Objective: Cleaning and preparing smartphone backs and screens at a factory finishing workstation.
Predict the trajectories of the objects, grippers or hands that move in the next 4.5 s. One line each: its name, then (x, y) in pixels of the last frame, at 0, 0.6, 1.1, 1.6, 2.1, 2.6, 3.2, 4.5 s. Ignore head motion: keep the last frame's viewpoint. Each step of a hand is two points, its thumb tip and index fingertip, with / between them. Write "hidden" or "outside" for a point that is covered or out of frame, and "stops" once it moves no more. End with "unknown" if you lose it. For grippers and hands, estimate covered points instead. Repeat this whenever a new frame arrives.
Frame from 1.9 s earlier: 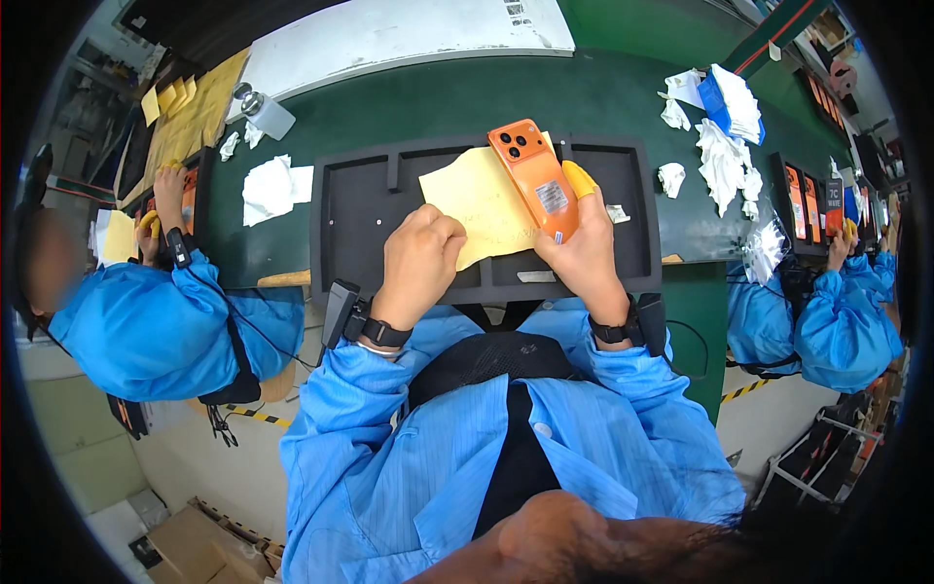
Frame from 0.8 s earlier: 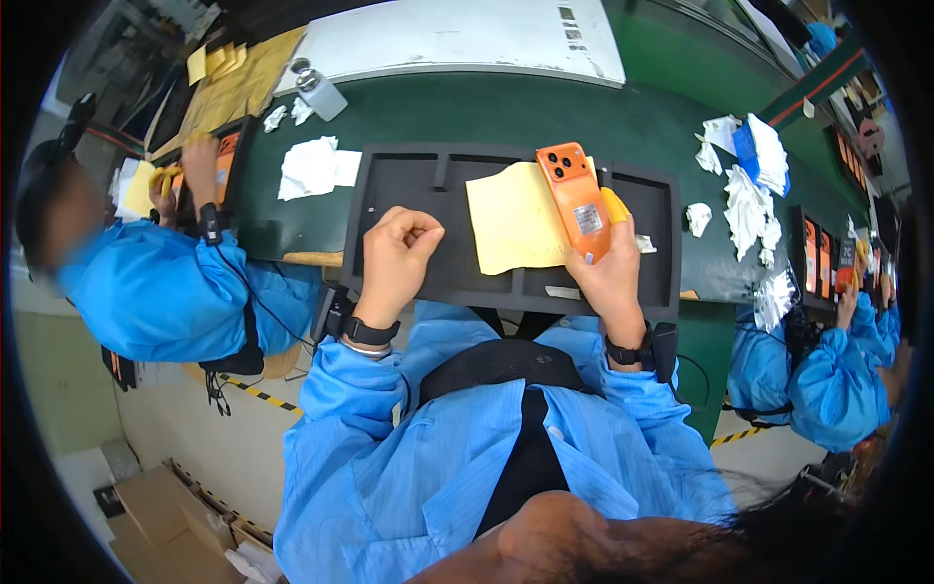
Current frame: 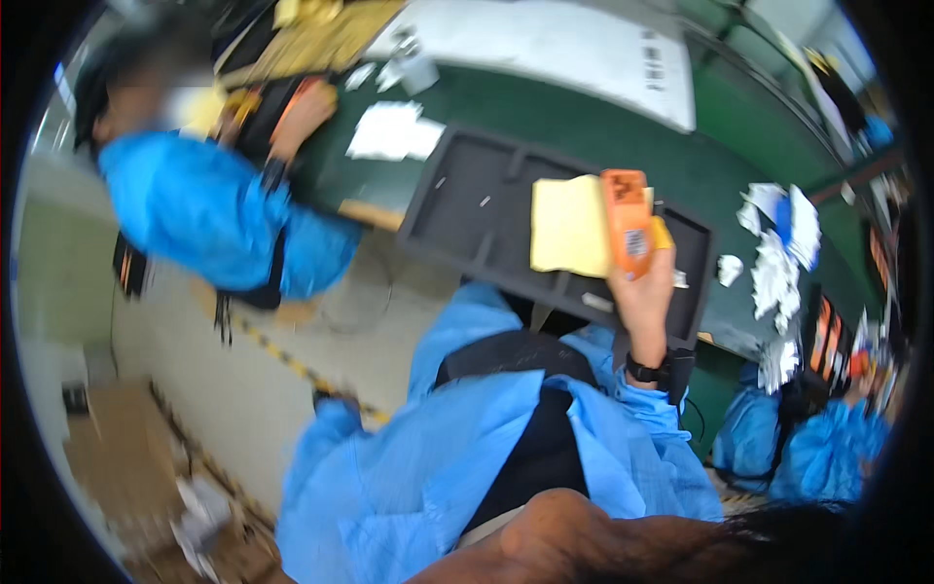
orange smartphone: (629, 222) (644, 211) (685, 226) (621, 211) (618, 219) (619, 226) (614, 234) (588, 227)
left hand: (362, 383)/(356, 374) (367, 350)/(367, 322) (410, 277)/(421, 254) (594, 286)/(612, 225) (583, 289)/(608, 228) (583, 292)/(608, 235) (589, 269)/(622, 211) (575, 236)/(569, 232)
right hand: (620, 264)/(652, 224) (649, 262)/(673, 225) (701, 265)/(687, 229) (619, 268)/(630, 230) (636, 266)/(625, 236) (636, 269)/(625, 242) (627, 265)/(616, 246) (747, 230)/(757, 231)

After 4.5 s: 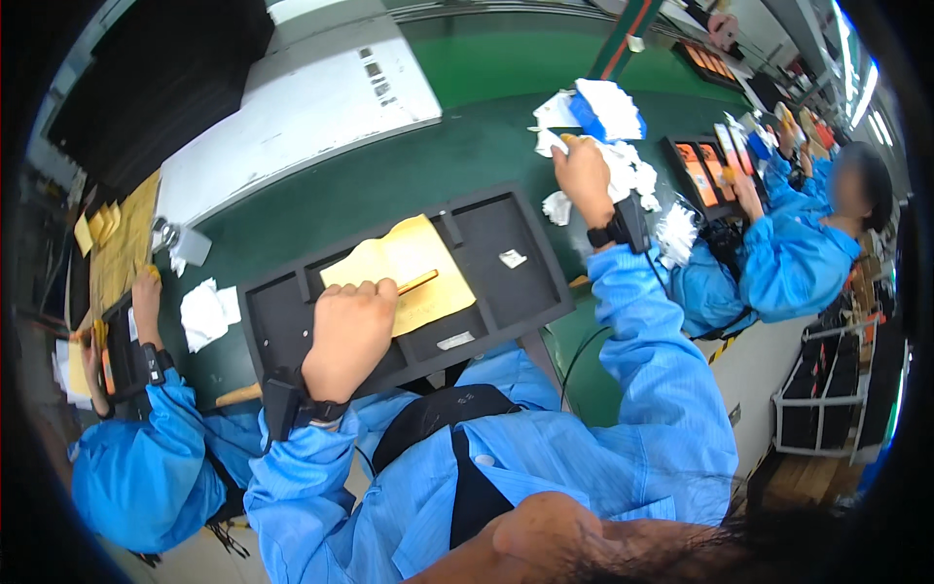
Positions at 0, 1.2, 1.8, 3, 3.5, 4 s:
small crumpled white wipe: (550, 143) hidden (182, 225) (409, 276) (442, 262) (424, 267)
left hand: (386, 307)/(378, 309) (428, 299)/(424, 283) (460, 276)/(417, 241) (394, 303)/(386, 305) stops
right hand: (555, 154)/(567, 146) (219, 197)/(211, 197) (196, 220)/(190, 224) (446, 295)/(420, 277) (468, 272)/(444, 258) (454, 280)/(436, 268)

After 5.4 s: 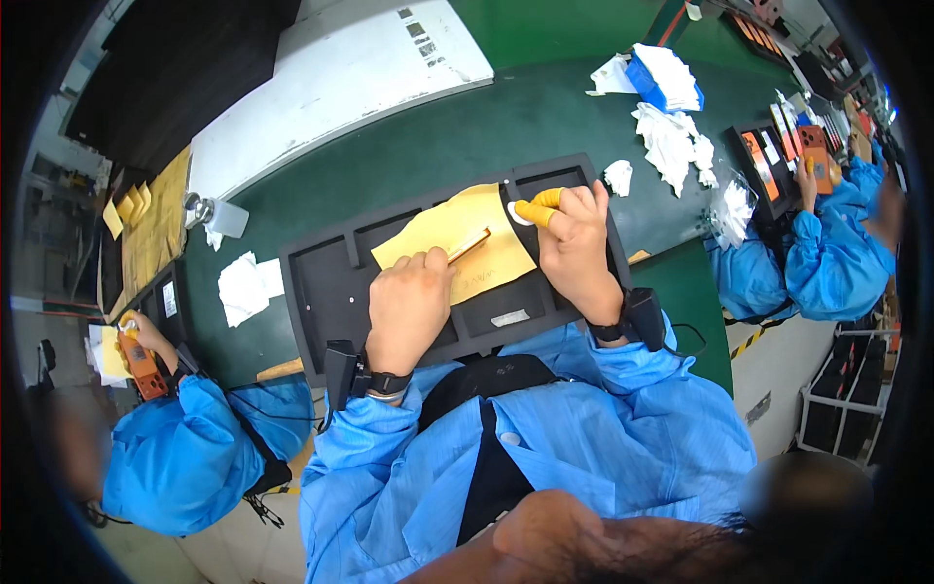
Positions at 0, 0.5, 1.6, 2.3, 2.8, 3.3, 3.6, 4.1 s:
orange smartphone: (447, 258) (445, 254) (367, 268) (389, 303) (390, 286) (363, 265) (383, 251) (382, 224)
small crumpled white wipe: (517, 212) (509, 236) hidden (355, 246) (355, 249) (389, 326) (393, 292) (386, 277)
left hand: (455, 275)/(440, 276) (456, 264)/(444, 253) (361, 271)/(353, 250) (349, 270)/(377, 245) (349, 247)/(378, 239) (324, 238)/(350, 236) (341, 230)/(368, 225) (345, 219)/(364, 210)
right hand: (544, 227)/(519, 217) (537, 254)/(509, 239) (519, 233)/(492, 224) (400, 259)/(354, 255) (402, 263)/(359, 265) (434, 322)/(386, 331) (435, 304)/(386, 302) (429, 287)/(387, 279)

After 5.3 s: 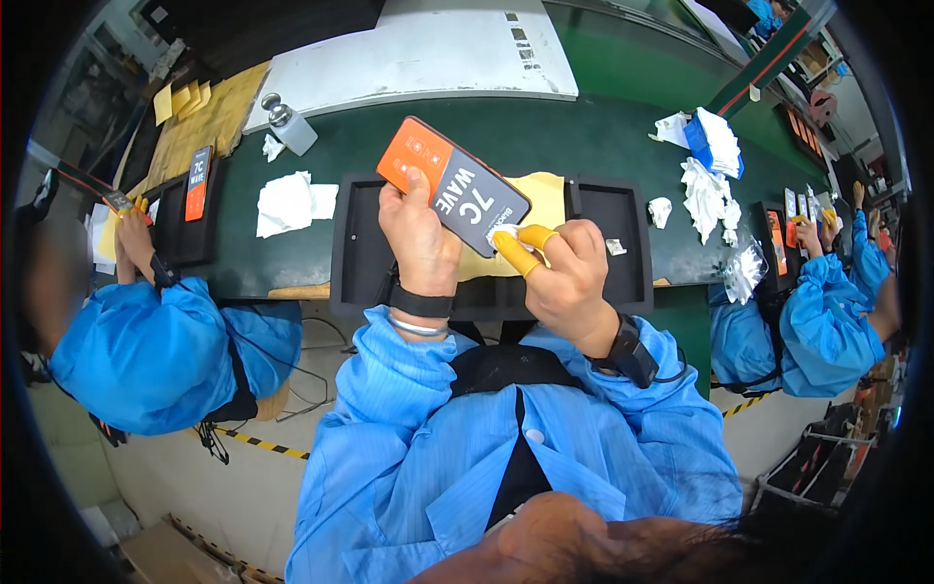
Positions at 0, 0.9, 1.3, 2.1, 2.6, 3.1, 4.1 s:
orange smartphone: (454, 185) (443, 190) (470, 208) (547, 197) (533, 200) (538, 212) (535, 180)
small crumpled white wipe: (501, 237) (543, 254) (557, 230) (589, 220) (534, 267) (549, 237) (543, 212)
left hand: (411, 172)/(421, 169) (404, 173)/(407, 171) (444, 182)/(446, 170) (506, 198)/(500, 192) (524, 230)/(520, 207) (528, 296)/(528, 261) (545, 290)/(535, 238)
right hand: (530, 269)/(507, 243) (566, 274)/(547, 255) (577, 246)/(560, 228) (589, 230)/(591, 213) (537, 268)/(534, 251) (565, 253)/(562, 240) (556, 222)/(556, 214)

